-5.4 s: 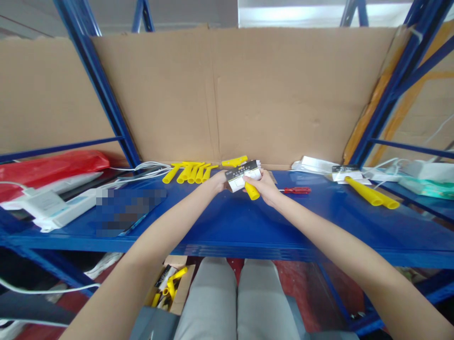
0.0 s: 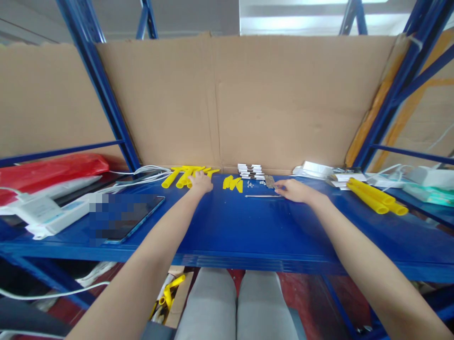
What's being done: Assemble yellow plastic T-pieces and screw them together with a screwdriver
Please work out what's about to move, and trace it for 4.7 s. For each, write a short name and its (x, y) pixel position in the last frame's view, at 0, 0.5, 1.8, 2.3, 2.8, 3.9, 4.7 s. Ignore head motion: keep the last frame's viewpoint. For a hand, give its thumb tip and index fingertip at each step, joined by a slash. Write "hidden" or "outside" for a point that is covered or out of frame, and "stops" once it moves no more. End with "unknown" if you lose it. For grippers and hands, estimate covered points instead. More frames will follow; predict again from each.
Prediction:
yellow T-shaped handle: (205, 171) (204, 169) (224, 189) (224, 193) (224, 193) (225, 198) (225, 198)
metal scraper blade: hidden hidden (272, 182) (274, 181) (269, 166) (246, 191) (248, 191)

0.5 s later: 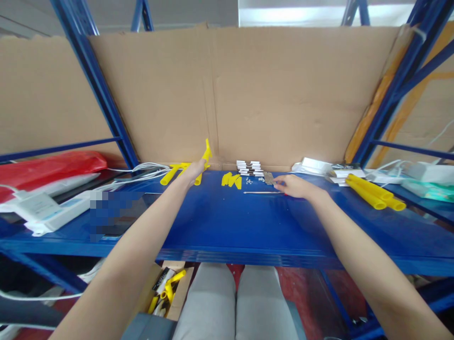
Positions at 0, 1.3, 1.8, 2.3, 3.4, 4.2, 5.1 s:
yellow T-shaped handle: (203, 165) (223, 186) (223, 189) (223, 190) (224, 195) (224, 194) (217, 193)
metal scraper blade: hidden (271, 178) (273, 177) (268, 162) (245, 187) (247, 187) (234, 192)
left hand: (203, 159)/(208, 163) (223, 190)/(227, 182) (226, 192)/(231, 181) (226, 194)/(233, 181) (230, 195)/(244, 190) (232, 194)/(245, 188) (218, 196)/(232, 194)

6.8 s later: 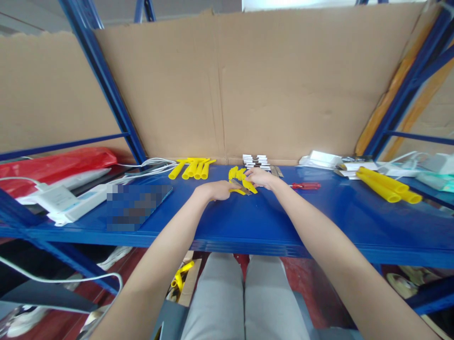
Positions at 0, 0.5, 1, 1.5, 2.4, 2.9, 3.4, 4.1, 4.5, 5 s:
metal scraper blade: (242, 188) (244, 188) (244, 189) (245, 189) (248, 183) (248, 184) (245, 179) (243, 181) (241, 182) (240, 187)
left hand: (226, 194)/(242, 189) (227, 195)/(243, 189) (231, 193)/(246, 189) (230, 193)/(243, 185) (234, 188)/(247, 183) (232, 189)/(245, 184) (230, 186)/(244, 180) (230, 189)/(243, 184) (229, 188)/(243, 184) (226, 192)/(238, 191)
right hand: (246, 181)/(242, 176) (246, 180)/(244, 177) (246, 179)/(246, 177) (247, 178)/(248, 176) (251, 184)/(250, 183) (249, 184)/(250, 186) (245, 186)/(248, 187) (238, 188)/(247, 189) (237, 188)/(246, 189) (249, 184)/(248, 185)

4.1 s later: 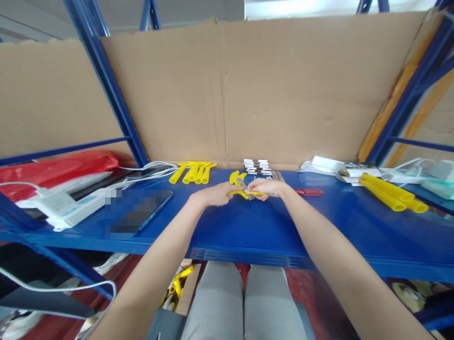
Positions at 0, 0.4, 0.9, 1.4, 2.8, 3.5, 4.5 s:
metal scraper blade: (244, 187) (242, 187) (241, 193) (242, 192) (243, 193) (245, 197) (248, 197)
yellow plastic clamp plate: (255, 194) (254, 194) (254, 190) (249, 186) (248, 187) (245, 189) (242, 191)
right hand: (239, 194)/(249, 195) (238, 193)/(248, 195) (250, 190)/(250, 190) (247, 184)/(245, 182) (247, 184)/(244, 182) (245, 185)/(242, 184) (242, 187)/(238, 188)

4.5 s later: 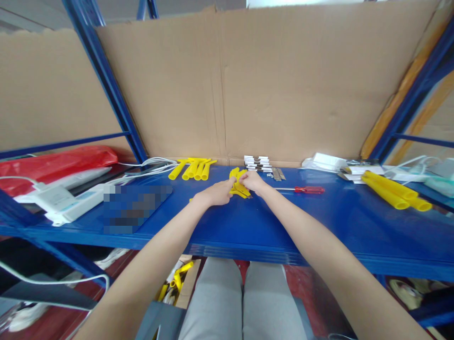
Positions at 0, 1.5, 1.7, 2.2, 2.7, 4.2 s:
metal scraper blade: (248, 194) (250, 190) (249, 186) (248, 182) (247, 181) (252, 186)
yellow plastic clamp plate: (242, 188) (243, 187) (242, 184) (243, 180) (241, 177) (246, 184)
left hand: (231, 195)/(236, 186) (231, 192)/(238, 191) (230, 190)/(237, 189) (229, 186)/(239, 182) (229, 185)/(239, 180) (236, 187)/(245, 180)
right hand: (242, 183)/(238, 184) (246, 178)/(246, 175) (249, 179)/(250, 180) (247, 181)/(249, 179) (240, 179)/(247, 177) (248, 184)/(255, 186)

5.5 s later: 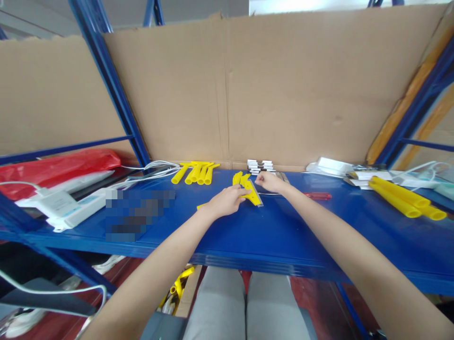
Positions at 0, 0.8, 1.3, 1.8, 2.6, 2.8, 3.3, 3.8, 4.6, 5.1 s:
yellow T-shaped handle: (235, 197) (235, 197) (234, 196) (229, 195) (235, 193) (237, 197) (241, 203) stops
yellow plastic clamp plate: (252, 194) (253, 194) (252, 192) (249, 190) (237, 172) (239, 176) (247, 183) (250, 186) (247, 185) (243, 183)
small metal screw: hidden hidden hidden hidden hidden hidden (274, 180) (264, 173) (254, 184) hidden
left hand: (243, 197)/(251, 194) (244, 198)/(253, 192) (242, 196)/(250, 191) (237, 192)/(246, 183) (242, 179)/(244, 173) (243, 183)/(246, 178) (251, 191)/(252, 185) (253, 192)/(254, 187) (252, 192)/(253, 186) (250, 190)/(252, 183)
right hand: (256, 182)/(258, 184) (257, 186)/(247, 189) (248, 188)/(250, 190) (247, 186)/(248, 187) (277, 182)/(274, 181) (276, 182)/(274, 181) (275, 182)/(273, 178) (265, 174)/(265, 179) (254, 183)/(257, 189) (251, 180)/(254, 174)

